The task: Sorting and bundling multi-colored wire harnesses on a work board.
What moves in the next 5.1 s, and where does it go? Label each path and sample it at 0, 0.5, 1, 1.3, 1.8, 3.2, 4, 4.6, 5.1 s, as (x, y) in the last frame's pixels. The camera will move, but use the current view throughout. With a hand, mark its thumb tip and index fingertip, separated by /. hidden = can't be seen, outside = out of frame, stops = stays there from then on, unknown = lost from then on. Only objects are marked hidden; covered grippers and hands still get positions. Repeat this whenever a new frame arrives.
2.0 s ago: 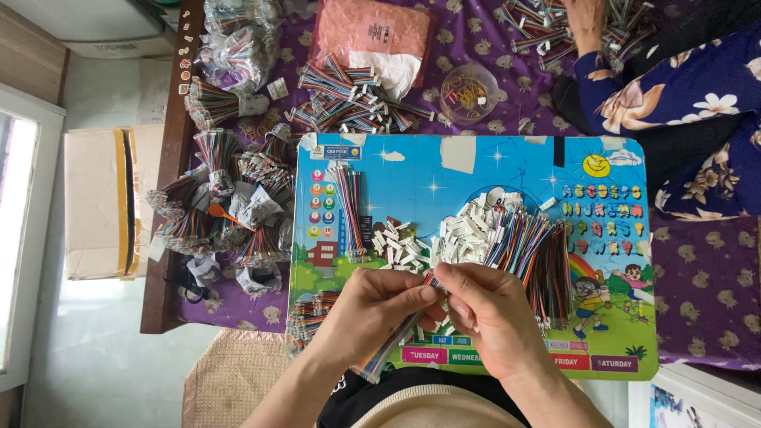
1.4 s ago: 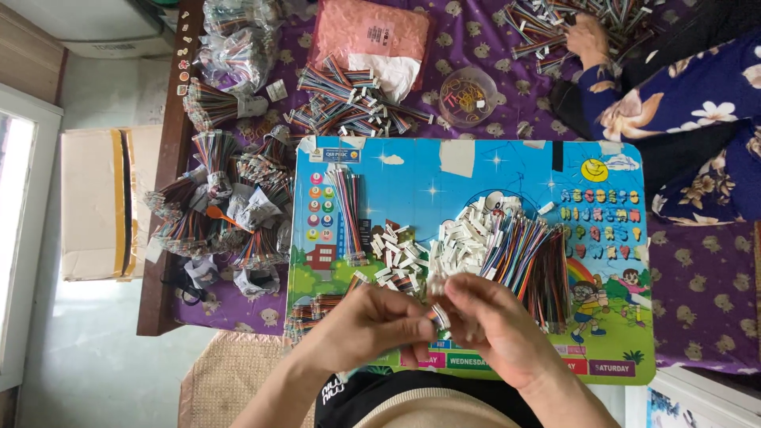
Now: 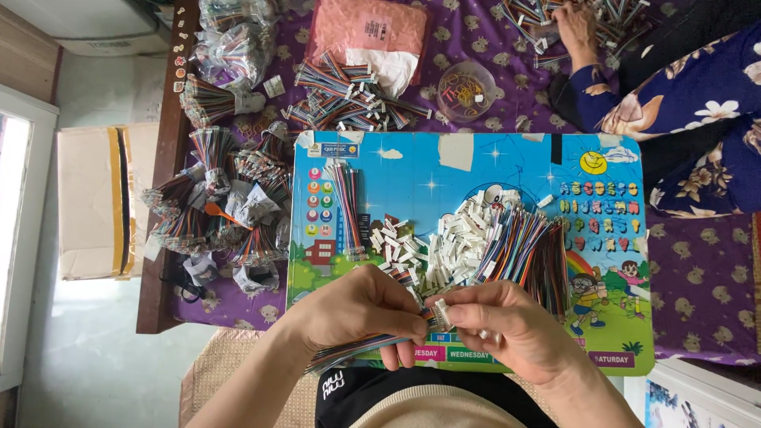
multi-colored wire harness: (371, 341) (369, 337) (367, 339) (364, 342) (364, 344) (405, 303) (355, 305) hidden hidden
multi-colored wire harness: (345, 208) (345, 208) (345, 208) (345, 208) (345, 208) (345, 208) (345, 208) (395, 239) (384, 255)
white plastic connector: (442, 313) (442, 316) (440, 307) (438, 301) (437, 312) (443, 303) (409, 297) hidden hidden
left hand: (427, 331)/(421, 345) (426, 329)/(419, 340) (428, 319)/(420, 334) (433, 313)/(423, 330) (425, 316)/(415, 345) (424, 308)/(403, 325) (373, 247)/(355, 252) (390, 266)/(383, 283) (397, 258)/(412, 264)
right hand: (451, 314)/(431, 307) (453, 321)/(435, 309) (440, 308)/(430, 304) (443, 307)/(436, 298) (434, 315)/(427, 312) (443, 307)/(436, 302) (460, 266)/(449, 266) (403, 281)/(393, 280) (412, 321)/(422, 340)

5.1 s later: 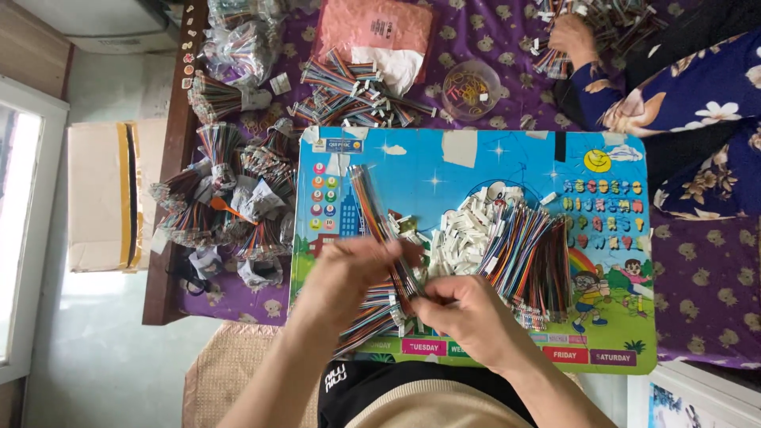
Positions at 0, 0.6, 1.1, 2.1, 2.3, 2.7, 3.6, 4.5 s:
multi-colored wire harness: (386, 244) (409, 332) (410, 331) (398, 327) (394, 324) (398, 330) (385, 339) (369, 331)
left hand: (400, 248)/(414, 254) (462, 289)/(451, 304) (449, 291)/(450, 301) (438, 281)/(443, 296) (433, 283)/(441, 290) (438, 294)/(446, 303) (431, 318)/(436, 330) (426, 325)/(425, 333)
right hand: (413, 311)/(422, 329) (438, 255)/(430, 275) (455, 258)/(458, 300) (467, 249)/(439, 252) (452, 278)/(435, 258) (444, 271)/(433, 275) (444, 306)/(437, 291) (451, 313)/(438, 301)

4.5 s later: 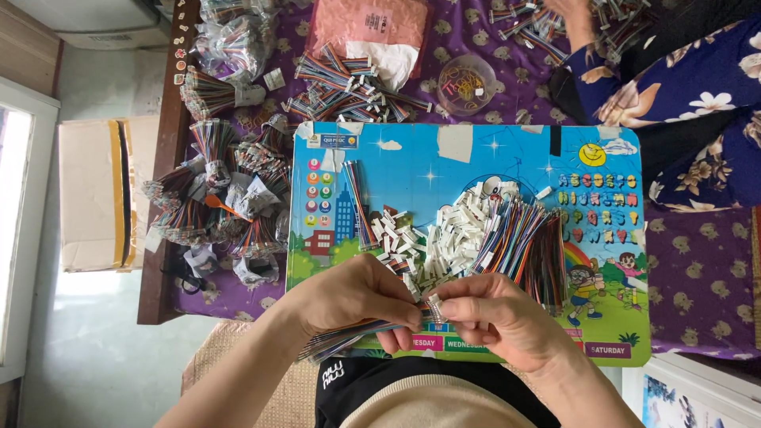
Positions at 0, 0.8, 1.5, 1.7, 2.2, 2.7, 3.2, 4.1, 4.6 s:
multi-colored wire harness: (363, 329) (363, 324) (362, 327) (363, 328) (365, 325) (367, 320) (368, 310) (363, 291) (364, 268)
white plastic connector: (436, 308) (436, 305) (438, 299) (442, 304) (438, 294) (440, 290) (439, 284) (439, 280) (436, 277)
left hand: (421, 322)/(419, 331) (420, 313)/(416, 326) (425, 307)/(418, 321) (428, 313)/(421, 326) (428, 303)/(424, 321) (425, 297)/(420, 320) (427, 286)/(419, 317) (423, 285)/(414, 286) (419, 280)/(413, 273)
right hand: (445, 310)/(433, 299) (443, 310)/(431, 296) (440, 301)/(430, 294) (448, 307)/(437, 299) (437, 300)/(431, 291) (444, 296)/(437, 289) (442, 289)/(437, 278) (441, 280)/(435, 276) (439, 284)/(436, 272)

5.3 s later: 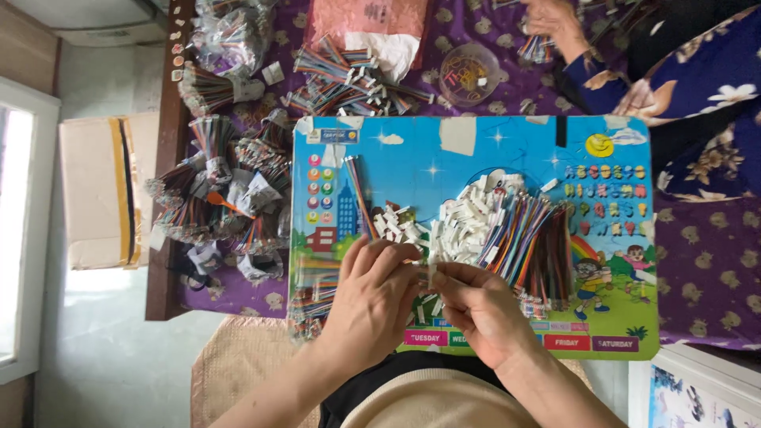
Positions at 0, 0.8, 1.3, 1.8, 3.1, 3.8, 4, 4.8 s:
multi-colored wire harness: (363, 273) (350, 293) (361, 293) hidden hidden hidden hidden hidden
multi-colored wire harness: (360, 199) (360, 199) (360, 199) (375, 185) (402, 210) (416, 308) (412, 309) (408, 304)
white plastic connector: (432, 276) (410, 287) hidden hidden hidden hidden hidden hidden
left hand: (419, 282)/(426, 273) (403, 293)/(403, 284) (371, 257)/(362, 254) (384, 199)/(384, 203) (417, 213)/(430, 219) (467, 262)/(462, 277) (459, 262)/(456, 273) (452, 256)/(449, 269)
right hand: (434, 279)/(430, 270) (417, 292)/(414, 296) (441, 266)/(430, 271) (423, 256)/(408, 265) (437, 279)/(441, 298) (452, 229)/(450, 257) (456, 227)/(454, 260) (448, 231)/(445, 262)

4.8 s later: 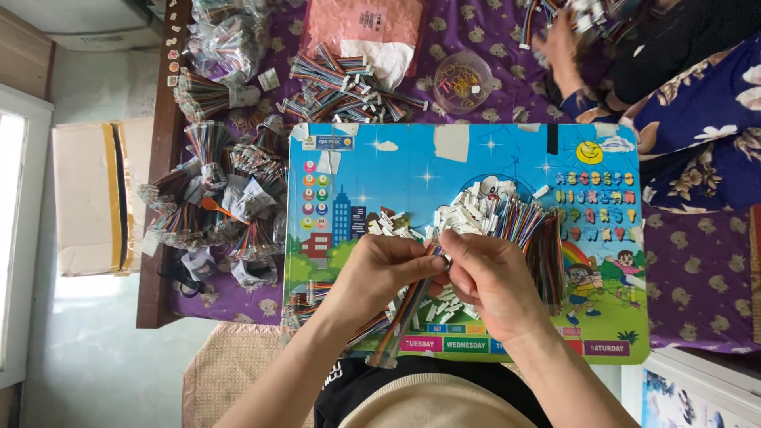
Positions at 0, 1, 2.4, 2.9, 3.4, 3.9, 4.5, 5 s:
multi-colored wire harness: (405, 309) (372, 314) (366, 323) (365, 325) (363, 326) (364, 327) (362, 327) (370, 316)
left hand: (448, 262)/(446, 274) (420, 282)/(429, 284) (428, 309)/(424, 318) (427, 310)/(420, 321) (428, 312)/(417, 323) (428, 303)/(424, 315) (418, 300)/(415, 320) (418, 287)/(403, 308)
right hand: (445, 237)/(442, 267) (444, 295)/(433, 294) (452, 296)/(431, 280) (448, 299)/(432, 287) (444, 300)/(434, 291) (436, 292)/(432, 286) (429, 301)/(423, 299) (438, 287)/(431, 275)

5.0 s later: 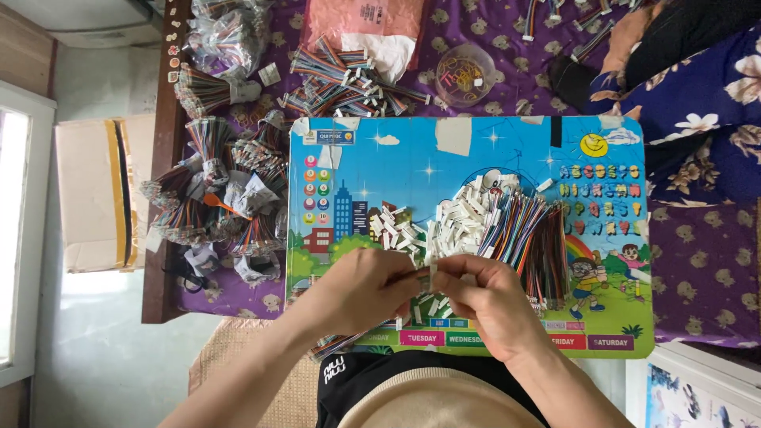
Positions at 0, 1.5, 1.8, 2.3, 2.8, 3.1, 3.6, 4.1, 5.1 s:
multi-colored wire harness: (369, 311) (362, 296) (362, 296) hidden hidden hidden hidden hidden hidden
multi-colored wire harness: hidden (507, 239) (483, 247) (441, 271) (446, 349) (441, 353) (436, 362) (432, 360) (426, 358)
left hand: (417, 281)/(402, 303) (500, 294)/(509, 297) (491, 299)/(502, 297) (433, 212)/(450, 219) (492, 328)/(493, 332) (490, 332)/(487, 338) (486, 343)/(485, 349) (475, 333)/(474, 345) (471, 333)/(475, 342)
right hand: (437, 281)/(429, 270) (499, 306)/(481, 315) (475, 321)/(479, 344) (454, 328)/(493, 357) (497, 284)/(480, 321) (499, 288)/(516, 361) (485, 293)/(473, 320) (495, 293)/(509, 370) (472, 297)/(447, 299)

